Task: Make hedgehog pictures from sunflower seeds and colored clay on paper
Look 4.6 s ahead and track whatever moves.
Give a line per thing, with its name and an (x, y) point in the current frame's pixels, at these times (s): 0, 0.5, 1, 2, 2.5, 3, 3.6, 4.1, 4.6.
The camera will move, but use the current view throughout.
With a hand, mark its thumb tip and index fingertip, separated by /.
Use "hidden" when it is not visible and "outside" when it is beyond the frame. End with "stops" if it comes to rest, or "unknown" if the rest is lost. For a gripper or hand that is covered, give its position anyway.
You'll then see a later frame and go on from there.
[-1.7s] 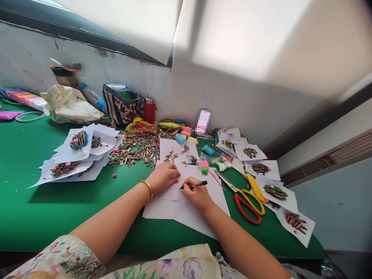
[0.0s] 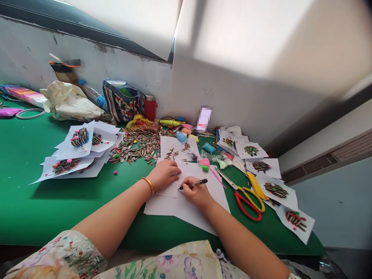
right hand: (185, 185)/(181, 188) (187, 185)/(184, 188) (191, 182)/(188, 185) (188, 180)/(186, 183) (189, 180)/(187, 182) (190, 182)/(188, 185) (188, 179)/(185, 182) (187, 181)/(184, 183) (188, 179)/(184, 180)

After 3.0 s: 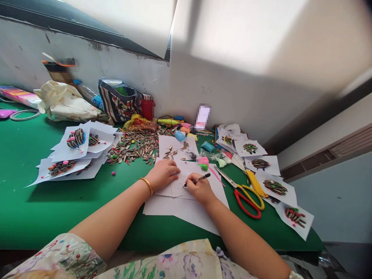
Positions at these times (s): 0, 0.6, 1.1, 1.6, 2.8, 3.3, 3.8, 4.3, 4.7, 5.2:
black pen: (198, 180) (197, 179) (195, 180) (196, 178) (209, 182) (201, 187) (206, 183) (209, 181) (207, 185) (198, 186)
right hand: (189, 182)/(187, 185) (187, 179)/(185, 181) (186, 180)/(183, 182) (187, 178)/(184, 179) (200, 181)/(197, 183) (190, 187)/(187, 187) (196, 183)/(194, 185) (200, 180)/(198, 183) (197, 182)/(194, 185) (188, 185)/(184, 184)

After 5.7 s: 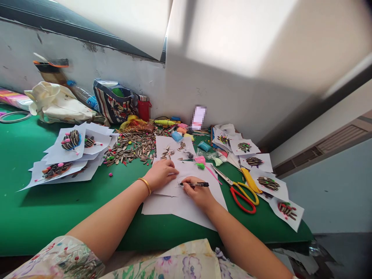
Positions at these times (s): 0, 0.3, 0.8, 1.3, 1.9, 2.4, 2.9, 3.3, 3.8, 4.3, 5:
black pen: (195, 184) (197, 183) (203, 182) (201, 183) (200, 182) (201, 182) (202, 182) (205, 181) stops
right hand: (185, 184)/(181, 183) (187, 182)/(183, 181) (192, 182)/(189, 185) (192, 183)/(189, 185) (191, 183)/(188, 186) (192, 183)/(189, 186) (192, 182)/(190, 185) (196, 181)/(193, 183) stops

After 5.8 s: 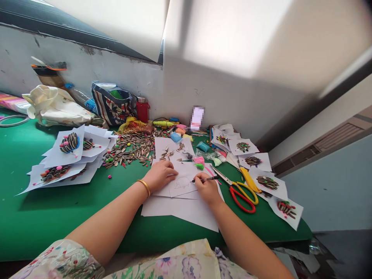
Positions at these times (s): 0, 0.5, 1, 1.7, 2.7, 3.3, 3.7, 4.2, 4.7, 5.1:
black pen: (206, 179) (205, 180) (205, 179) (194, 186) (195, 184) (207, 182) (211, 184) stops
green clay lump: (199, 167) (199, 167) (199, 167) (199, 167) (199, 167) (199, 167) (199, 167) (206, 162) (194, 161) (184, 164)
left hand: (175, 177)/(178, 175) (175, 177)/(178, 175) (175, 177)/(178, 175) (175, 178)/(178, 175) (175, 177)/(178, 175) (175, 176)/(178, 175) (176, 174)/(179, 175) (177, 180)/(179, 175) (181, 174)/(183, 167) (182, 168)/(182, 165)
right hand: (197, 179)/(194, 181) (197, 179)/(195, 181) (197, 179)/(195, 181) (184, 186)/(180, 186) (186, 184)/(182, 186) (202, 178)/(197, 170) (213, 171)/(207, 166) (207, 164)/(206, 162) (194, 164)/(193, 163) (195, 160)/(193, 159)

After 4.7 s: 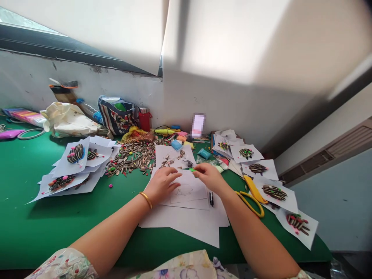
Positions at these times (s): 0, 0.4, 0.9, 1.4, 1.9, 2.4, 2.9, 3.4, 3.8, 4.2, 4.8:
green clay lump: (192, 170) (182, 174) (189, 173) (198, 175) (206, 177) stops
small clear bag of white clay: (220, 168) (220, 168) (220, 168) (216, 160) (201, 170) (197, 166) (181, 172) (185, 174) (182, 176) (180, 177) (180, 177)
left hand: (180, 183)/(183, 176) (181, 177)/(182, 174) (190, 175)/(190, 175) (199, 188)/(208, 179) (184, 188)/(188, 180) (182, 185)/(186, 181) (180, 178)/(177, 170) (181, 179)/(179, 172) (179, 177)/(178, 175) stops
right hand: (194, 173)/(193, 171) (194, 169)/(193, 168) (225, 165)/(223, 165) (218, 160)/(216, 161) (203, 167)/(203, 169) (201, 166)/(201, 166) (186, 178)/(185, 174) (184, 181)/(185, 169) (185, 180)/(184, 176) (184, 181)/(182, 179) (184, 181)/(180, 177)

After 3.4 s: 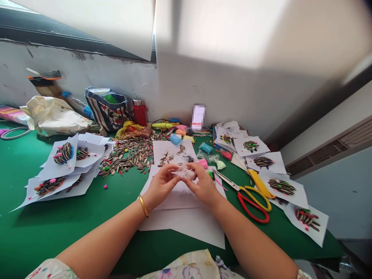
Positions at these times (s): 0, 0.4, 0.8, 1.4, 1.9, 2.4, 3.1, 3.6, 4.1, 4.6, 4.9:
left hand: (181, 177)/(178, 169) (178, 175)/(177, 173) (179, 177)/(182, 175) (180, 177)/(179, 174) (183, 184)/(180, 174) (180, 179)/(178, 177) (179, 180)/(179, 184) (178, 175)/(178, 178) (182, 180)/(182, 176) (173, 171)/(176, 166) (172, 170)/(173, 171)
right hand: (184, 179)/(186, 166) (186, 178)/(184, 174) (184, 180)/(182, 177) (185, 179)/(180, 175) (187, 176)/(184, 174) (186, 176)/(183, 175) (184, 176)/(185, 177) (187, 178)/(185, 170) (185, 179)/(183, 170) (186, 175)/(188, 169) (185, 177)/(187, 170)

